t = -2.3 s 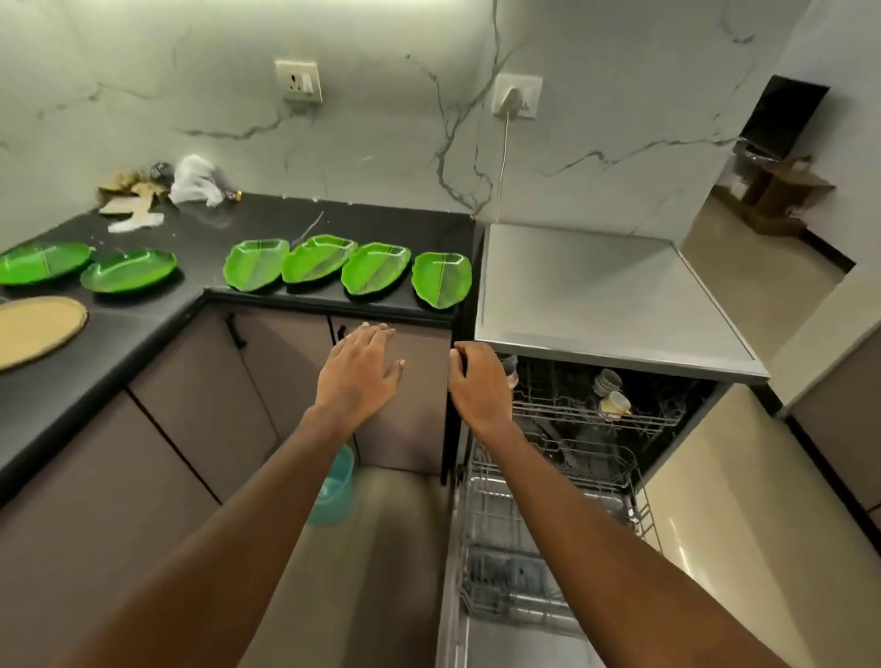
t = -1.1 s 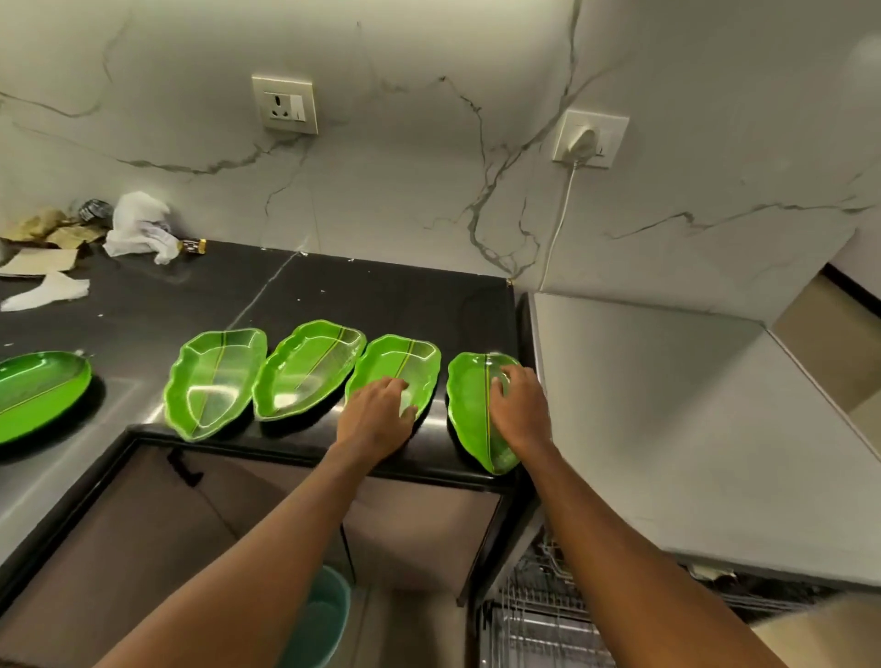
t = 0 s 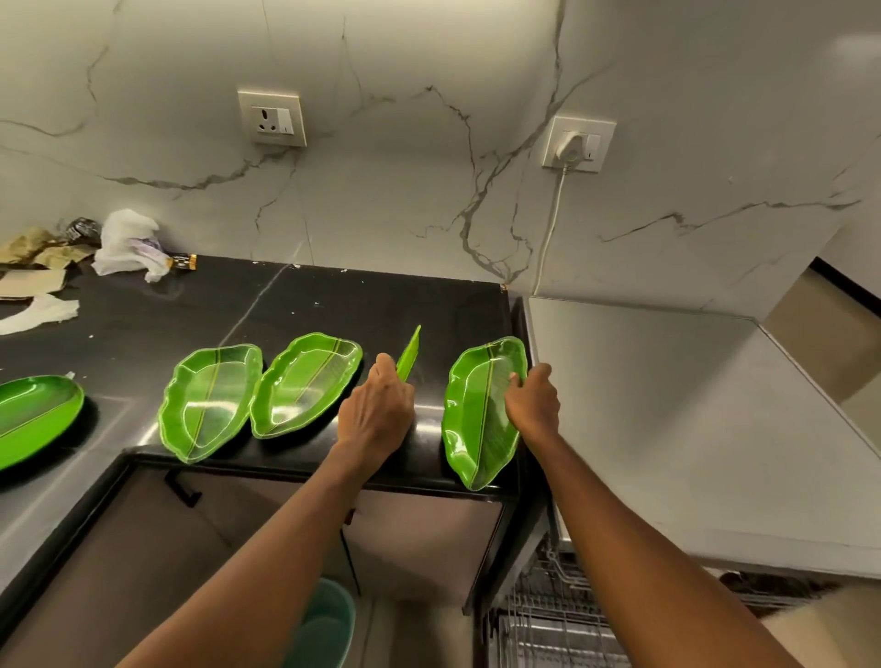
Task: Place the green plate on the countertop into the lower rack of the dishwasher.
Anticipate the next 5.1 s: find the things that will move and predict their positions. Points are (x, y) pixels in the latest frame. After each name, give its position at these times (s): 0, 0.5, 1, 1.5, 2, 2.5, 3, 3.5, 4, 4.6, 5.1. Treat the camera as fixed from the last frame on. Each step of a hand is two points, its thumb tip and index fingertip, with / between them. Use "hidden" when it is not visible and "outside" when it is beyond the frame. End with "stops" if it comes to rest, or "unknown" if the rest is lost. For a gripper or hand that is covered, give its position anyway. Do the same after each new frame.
green leaf-shaped plate: (483, 410) (492, 570) outside outside outside outside outside outside (757, 667) outside outside
green leaf-shaped plate: (405, 362) (392, 538) outside outside outside outside outside outside outside outside outside
left hand: (400, 383)/(392, 382) (360, 535)/(357, 551) outside outside outside outside outside outside outside outside outside
right hand: (517, 378)/(529, 379) (535, 510)/(542, 522) outside outside outside outside outside (773, 660)/(770, 659) (745, 634)/(744, 627) (707, 639)/(718, 633) (680, 658)/outside

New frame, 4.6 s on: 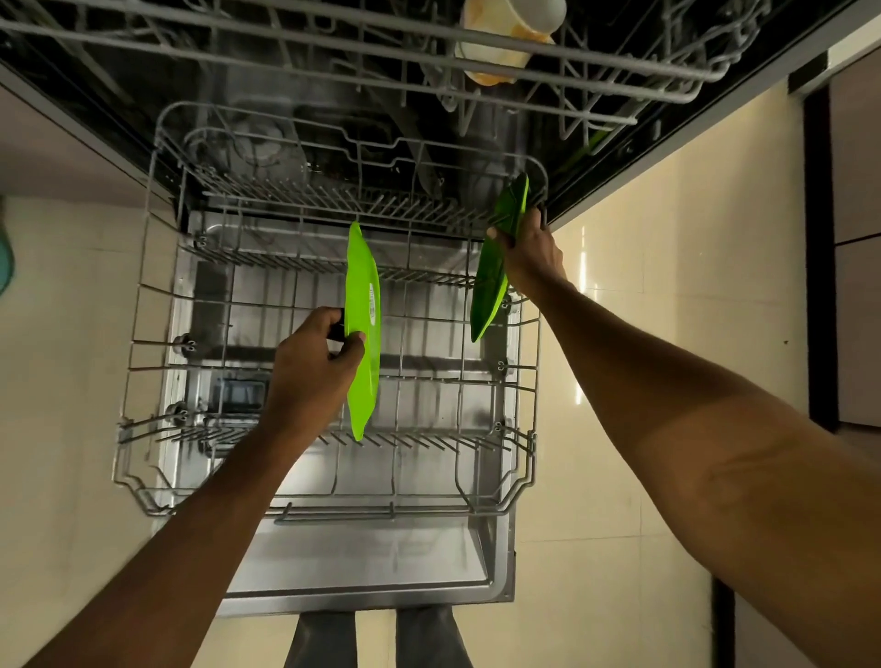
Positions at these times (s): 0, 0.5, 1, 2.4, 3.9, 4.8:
green leaf-shaped plate: (362, 331) (357, 289) (418, 276) (476, 245) (486, 237) (486, 237)
left hand: (359, 331)/(355, 319) (342, 345)/(338, 330) (353, 303)/(344, 305) (335, 328)/(336, 324) unknown
right hand: (492, 228)/(518, 225) (394, 239)/(392, 280) (448, 231)/(450, 243) (492, 225)/(499, 219) unknown

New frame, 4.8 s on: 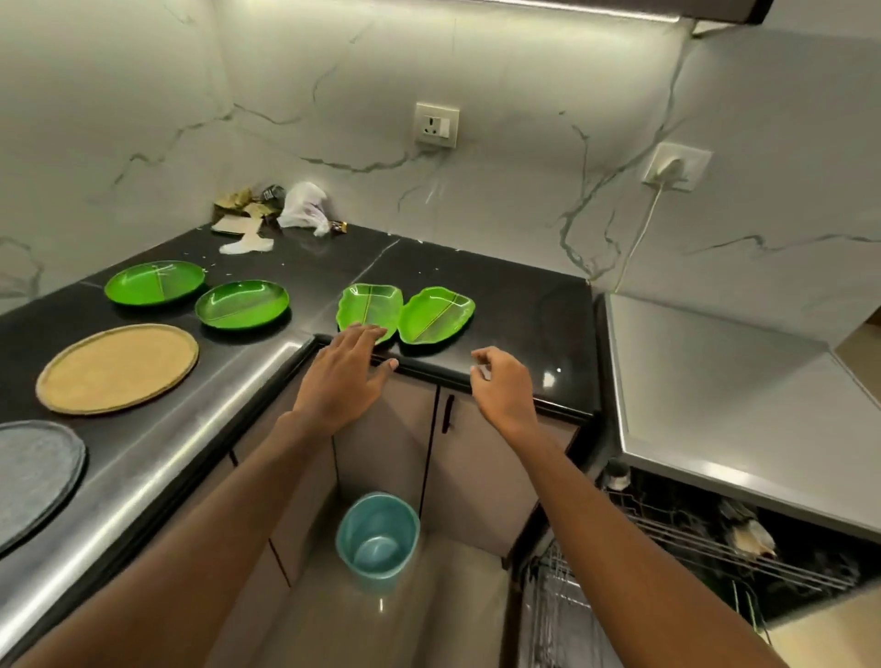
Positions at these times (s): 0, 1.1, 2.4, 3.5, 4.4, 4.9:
green leaf-shaped plate: (435, 315) (448, 322) (493, 463) outside outside (743, 642)
green leaf-shaped plate: (369, 310) (375, 305) (392, 440) outside (686, 663) (671, 663)
left hand: (393, 361)/(382, 327) (398, 333)/(388, 328) (366, 421)/(359, 441) outside outside/(692, 665) outside/(669, 662)
right hand: (479, 369)/(474, 355) (465, 329)/(470, 340) (521, 463)/(527, 475) outside outside (754, 638)/(757, 635)

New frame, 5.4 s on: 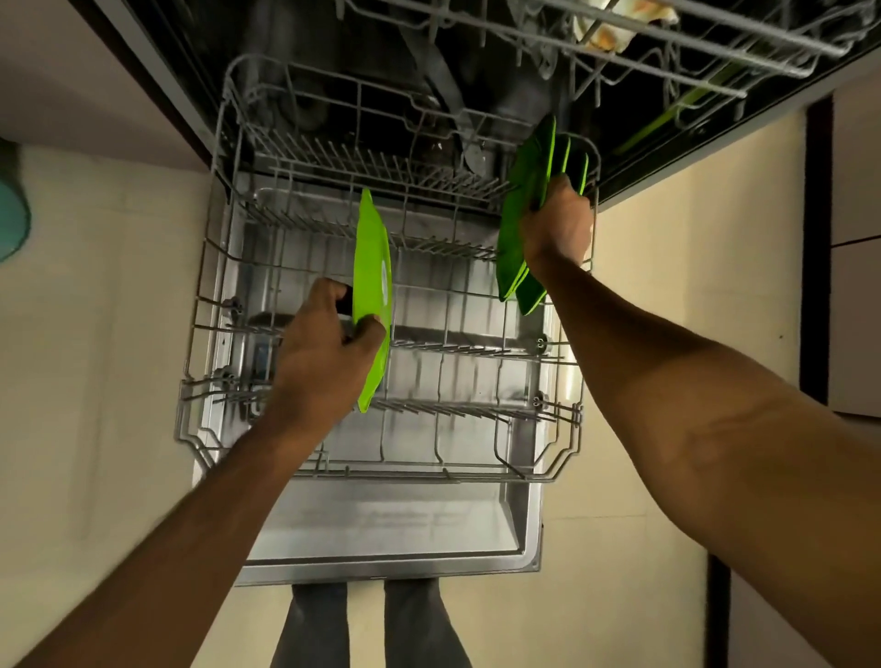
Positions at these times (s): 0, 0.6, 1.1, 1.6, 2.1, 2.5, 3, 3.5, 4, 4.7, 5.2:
green leaf-shaped plate: (524, 209) (526, 188) stops
green leaf-shaped plate: (370, 298) (350, 253) (349, 196) (518, 200) (504, 203) (489, 207) (497, 195) stops
left hand: (374, 314)/(362, 308) (351, 315)/(341, 313) (362, 283)/(353, 269) (354, 262)/(346, 254) (348, 270)/(342, 260) (350, 284)/(344, 274) (365, 282)/(356, 261) (274, 324)/(267, 278) unknown
right hand: (537, 197)/(549, 192) (466, 216)/(469, 233) (383, 200)/(389, 210) (531, 179)/(540, 176) (517, 166)/(522, 169) (497, 175)/(518, 177) (515, 211)/(507, 222) (634, 241)/(568, 324) unknown

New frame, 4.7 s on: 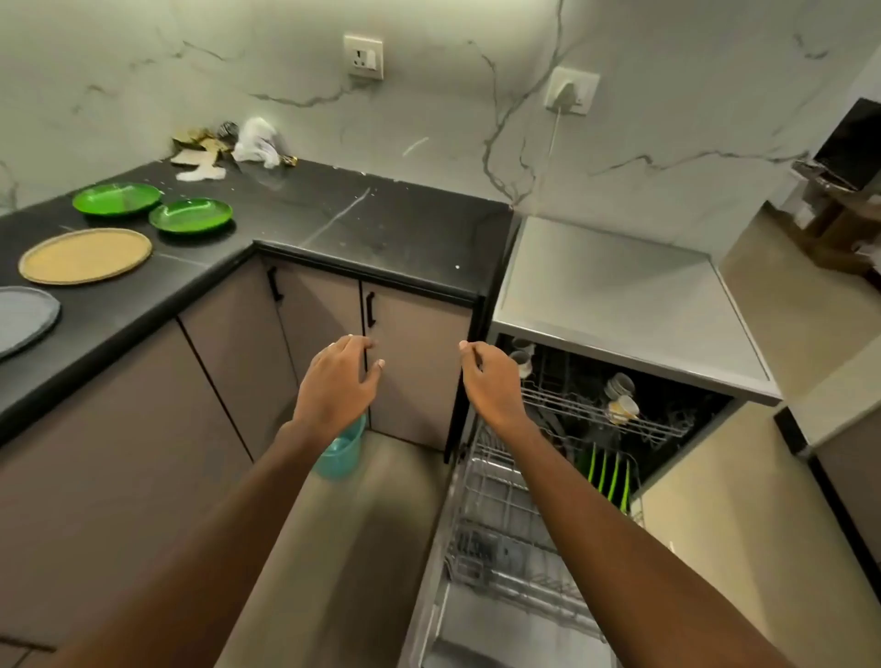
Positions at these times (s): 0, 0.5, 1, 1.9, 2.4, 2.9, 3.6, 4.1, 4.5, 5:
round green plate: (191, 215) (191, 215) (191, 215) (191, 215) (200, 223) (218, 211) (265, 228) (274, 269) (286, 336) (355, 422)
round green plate: (118, 198) (118, 198) (118, 198) (118, 198) (119, 196) (135, 190) (209, 234) (213, 282) (226, 356) (284, 417)
left hand: (379, 362)/(372, 344) (196, 274)/(189, 253) (165, 229)/(158, 216) (148, 193)/(139, 200) (121, 203)/(125, 211) (123, 192)/(130, 197) (173, 207)/(178, 223) (177, 256)/(175, 271) (192, 334)/(187, 345) (254, 400)/(249, 403)
right hand: (465, 343)/(470, 376) (292, 255)/(292, 273) (242, 207)/(243, 222) (224, 196)/(227, 198) (229, 216)/(237, 210) (248, 202)/(249, 203) (298, 216)/(296, 216) (315, 253)/(315, 255) (335, 316)/(332, 317) (399, 400)/(402, 391)

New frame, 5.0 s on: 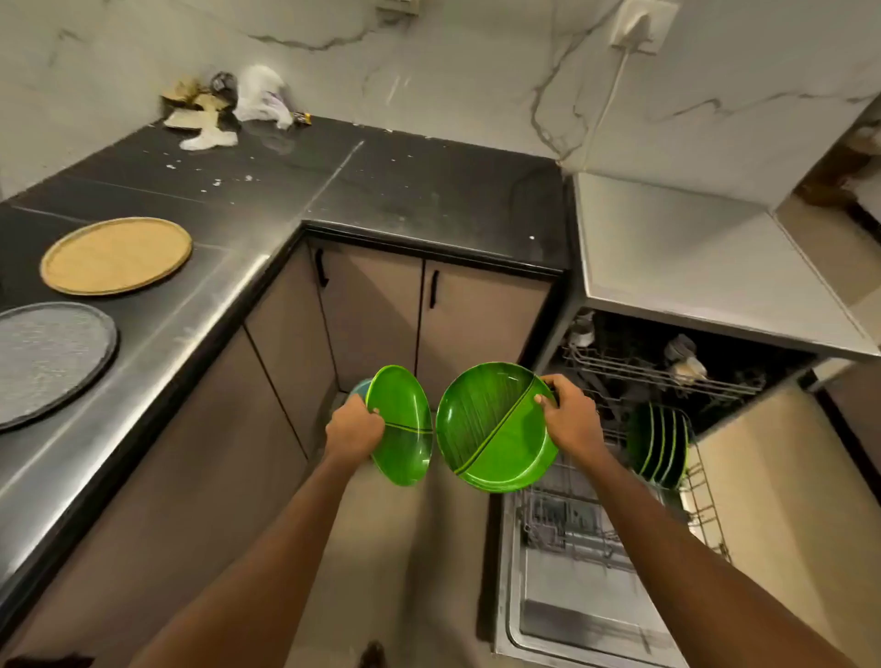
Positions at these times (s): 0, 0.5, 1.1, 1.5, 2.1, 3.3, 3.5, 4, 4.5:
round green plate: (497, 427) (641, 500) (643, 461) (609, 430) (586, 410) (582, 416) stops
round green plate: (399, 424) (531, 481) (575, 445) (571, 414) (547, 430) (562, 400) (562, 403) (562, 414) (583, 409)
left hand: (372, 412)/(362, 415) (505, 465)/(496, 460) (552, 431)/(553, 432) (551, 405)/(556, 405) (534, 421)/(530, 421) (560, 404)/(554, 397) (560, 405)/(554, 398) (566, 418)/(556, 409) (588, 420)/(575, 409)
right hand: (538, 398)/(536, 387) (668, 465)/(651, 456) (664, 450)/(645, 440) (631, 431)/(615, 425) (603, 404)/(593, 407) (620, 439)/(609, 429) (629, 452)/(621, 445) (631, 465)/(622, 457) (636, 453)/(627, 446)

